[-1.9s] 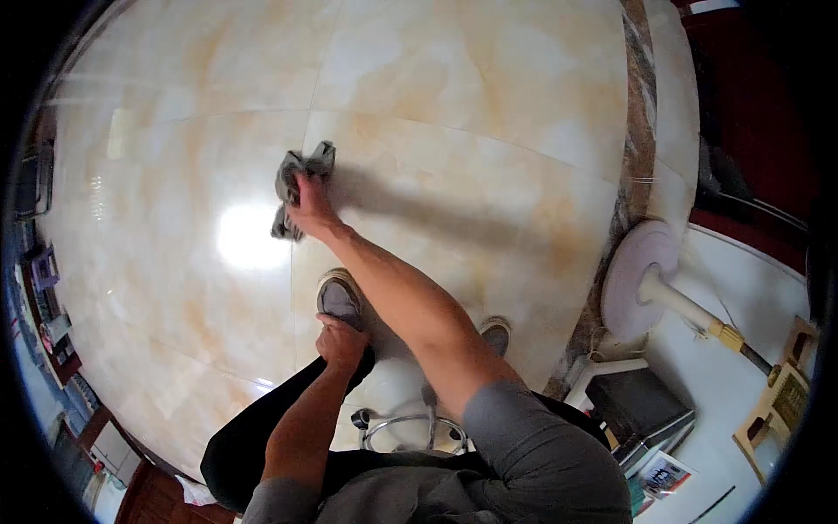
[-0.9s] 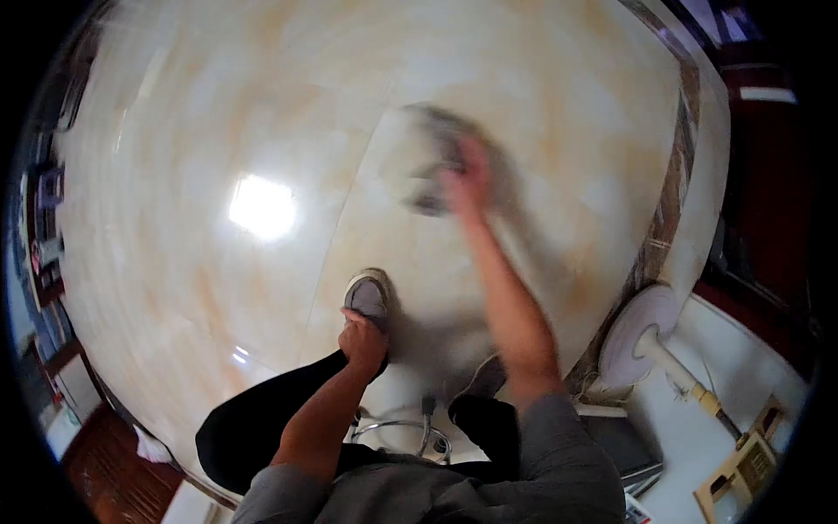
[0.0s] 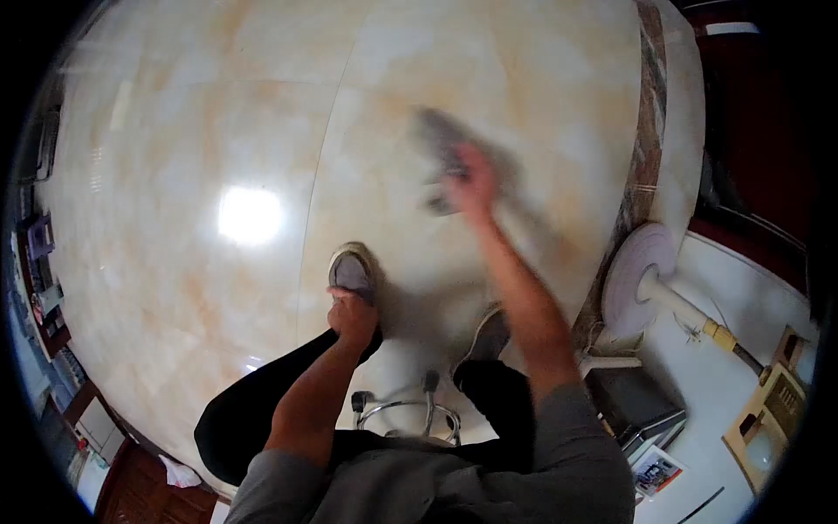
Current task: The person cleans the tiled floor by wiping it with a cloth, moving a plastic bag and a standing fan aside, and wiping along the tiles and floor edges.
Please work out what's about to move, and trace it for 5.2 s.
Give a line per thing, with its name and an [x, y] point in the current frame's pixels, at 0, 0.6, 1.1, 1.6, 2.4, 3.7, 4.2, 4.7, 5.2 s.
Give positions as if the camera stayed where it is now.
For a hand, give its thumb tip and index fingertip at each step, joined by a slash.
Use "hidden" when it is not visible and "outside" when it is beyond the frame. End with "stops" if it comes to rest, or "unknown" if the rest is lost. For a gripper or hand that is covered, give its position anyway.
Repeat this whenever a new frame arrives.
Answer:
gray cloth: [445, 155] [461, 238] [568, 406] [532, 412] [503, 298] [561, 303] [281, 279] [397, 226] [397, 233]
left hand: [369, 307]/[327, 289] [382, 307]/[339, 289] [370, 392]/[360, 355] [385, 413]/[351, 390] [377, 387]/[346, 373] [365, 380]/[328, 368] [369, 378]/[330, 367] [362, 380]/[328, 367] [361, 380]/[329, 367]
right hand: [454, 177]/[459, 149] [473, 240]/[482, 216] [588, 415]/[583, 396] [543, 411]/[548, 400] [485, 311]/[493, 295] [557, 291]/[568, 290] [293, 287]/[284, 265] [399, 260]/[399, 239] [388, 265]/[385, 237]

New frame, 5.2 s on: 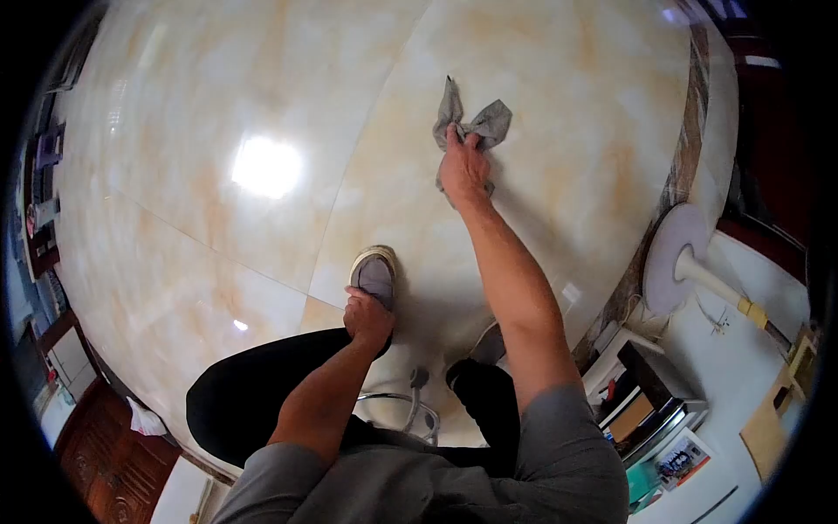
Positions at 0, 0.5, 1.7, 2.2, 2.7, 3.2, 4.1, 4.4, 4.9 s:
gray cloth: [469, 128] [461, 127] [567, 215] [326, 191] [611, 327] [480, 199] [402, 198] [626, 322] [572, 301]
left hand: [382, 310]/[346, 287] [384, 311]/[346, 287] [376, 304]/[345, 287] [385, 310]/[355, 292] [387, 311]/[347, 291] [392, 293]/[339, 281] [391, 294]/[340, 277] [393, 290]/[346, 278] [402, 347]/[372, 314]
right hand: [451, 162]/[455, 132] [447, 152]/[450, 124] [545, 218]/[563, 210] [341, 190]/[341, 175] [615, 319]/[606, 309] [460, 244]/[476, 212] [438, 221]/[430, 199] [623, 334]/[625, 319] [548, 309]/[564, 300]

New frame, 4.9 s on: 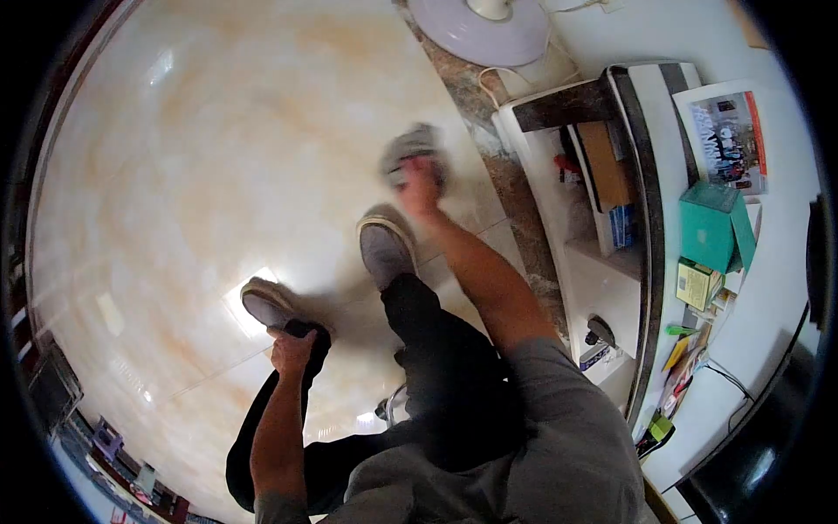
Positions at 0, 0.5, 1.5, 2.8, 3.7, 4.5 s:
gray cloth: [412, 155] [476, 127] [530, 271] [530, 387] [411, 311] [368, 286]
left hand: [315, 335]/[274, 332] [313, 329]/[275, 328] [308, 333]/[269, 332] [380, 506]/[379, 486] outside outside
right hand: [403, 184]/[404, 163] [488, 164]/[487, 146] [521, 296]/[526, 284] [533, 395]/[537, 380] [412, 334]/[411, 321] [379, 313]/[372, 296]

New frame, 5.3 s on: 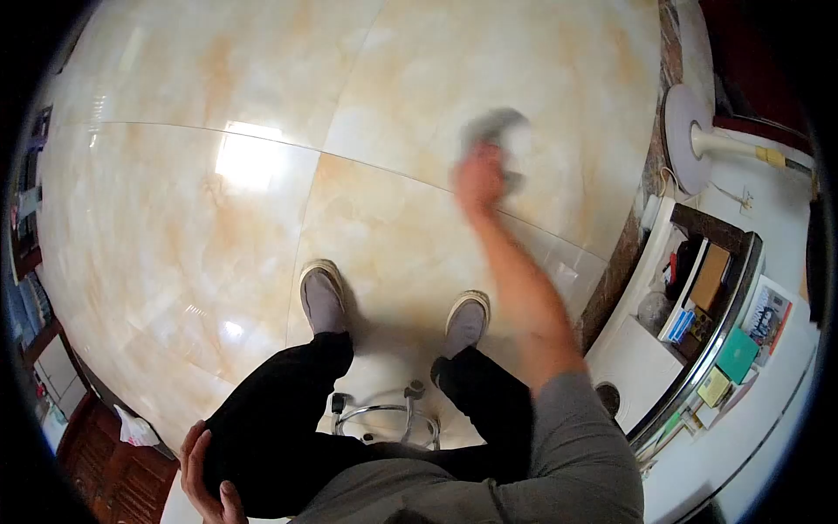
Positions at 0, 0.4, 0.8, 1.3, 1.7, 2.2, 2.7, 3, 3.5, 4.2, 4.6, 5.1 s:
gray cloth: [492, 144] [385, 162] [611, 220] [269, 141] [570, 220] [243, 177] [429, 212] [250, 199] [592, 331] [526, 408] [501, 431] [503, 449]
left hand: [231, 483]/[208, 435] [229, 484]/[206, 435] [202, 459]/[187, 420] [205, 456]/[191, 417] [200, 458]/[189, 421] [213, 479]/[198, 438] [217, 484]/[199, 445] [216, 492]/[199, 456] [254, 519]/[240, 497] outside outside outside
right hand: [475, 169]/[485, 158] [422, 166]/[413, 154] [601, 194]/[613, 198] [287, 141]/[285, 122] [545, 226]/[557, 209] [268, 186]/[277, 149] [419, 246]/[430, 219] [262, 213]/[276, 183] [592, 332]/[606, 312] [508, 424]/[520, 417] [497, 439]/[513, 431] [497, 456]/[508, 448]

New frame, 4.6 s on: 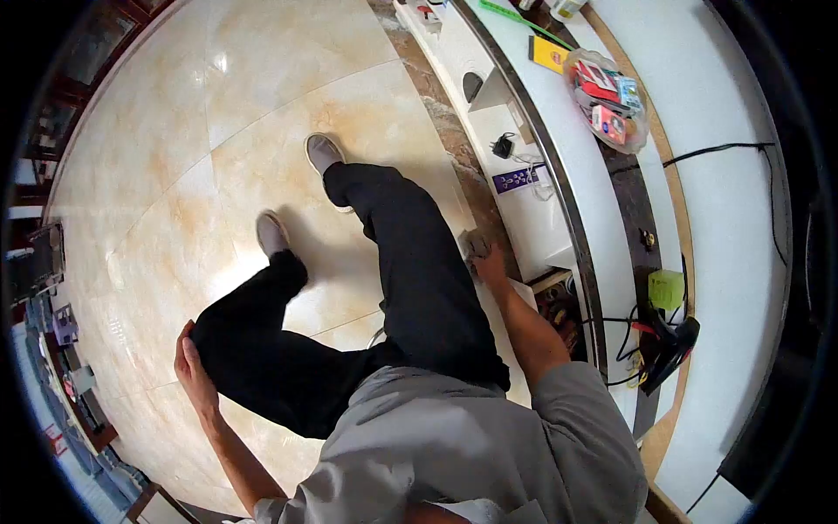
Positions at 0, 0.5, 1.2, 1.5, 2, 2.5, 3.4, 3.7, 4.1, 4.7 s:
gray cloth: [471, 246] [479, 253] [516, 346] [524, 343] [524, 350] [525, 350] [463, 359] stops
white cabinet drawer: [550, 309] [550, 309] [552, 343] [560, 343] [566, 349] [556, 348] [535, 367] stops
left hand: [190, 337]/[189, 321] [217, 356]/[204, 341] [217, 307]/[208, 293] [227, 303]/[216, 287] [214, 308]/[205, 299] [314, 248]/[316, 234] [275, 313]/[275, 296] [257, 301]/[256, 291] stops
right hand: [474, 258]/[487, 238] [480, 268]/[488, 252] [522, 359]/[530, 347] [532, 351]/[541, 339] [528, 363]/[550, 343] [525, 354]/[559, 357] [464, 382]/[475, 369] [556, 397]/[562, 391] [557, 371]/[564, 366] [558, 374]/[560, 372]

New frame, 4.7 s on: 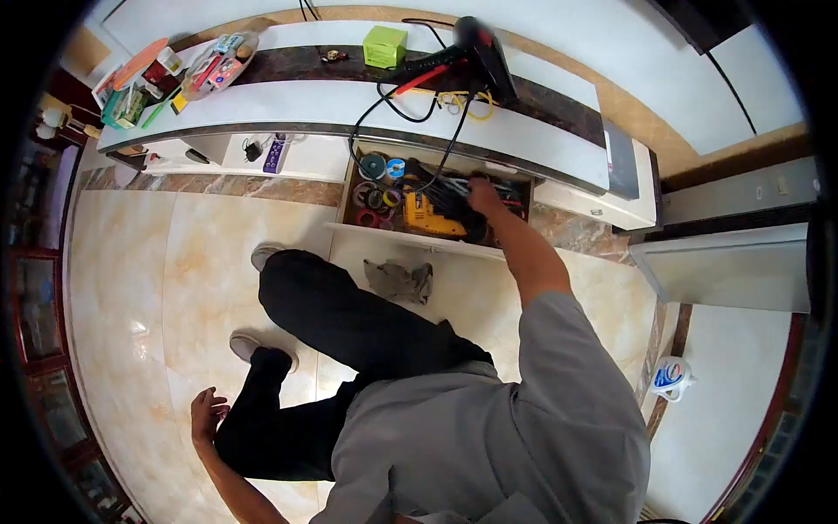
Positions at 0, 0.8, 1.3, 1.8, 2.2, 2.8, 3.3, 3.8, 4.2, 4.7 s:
white cabinet drawer: [432, 214] [432, 214] [432, 214] [432, 214] [432, 214] [432, 214] [430, 211] [442, 174] [444, 164] [437, 167]
yellow and black power drill: [435, 214] [426, 213] [425, 201] [444, 187] [428, 179] [431, 178] [431, 177] hidden hidden hidden
gray-handled scissors: [458, 186] [506, 201] [506, 201] [506, 201] [506, 201] [506, 201] [506, 201] hidden hidden hidden
left hand: [209, 389]/[213, 387] [209, 389]/[213, 387] [208, 394]/[213, 389] [207, 393]/[212, 387] [209, 394]/[213, 388] [208, 395]/[213, 388] [208, 392]/[213, 386] [210, 396]/[214, 391] [211, 397]/[216, 392] [212, 406]/[217, 402]
right hand: [466, 194]/[469, 191] [450, 237]/[437, 190] [444, 223]/[445, 185] [428, 205]/[461, 189] [406, 192]/[449, 184] [407, 208]/[442, 185] [450, 248]/[459, 251] [459, 191]/[465, 188] [459, 182]/[463, 169] [420, 243]/[423, 235]

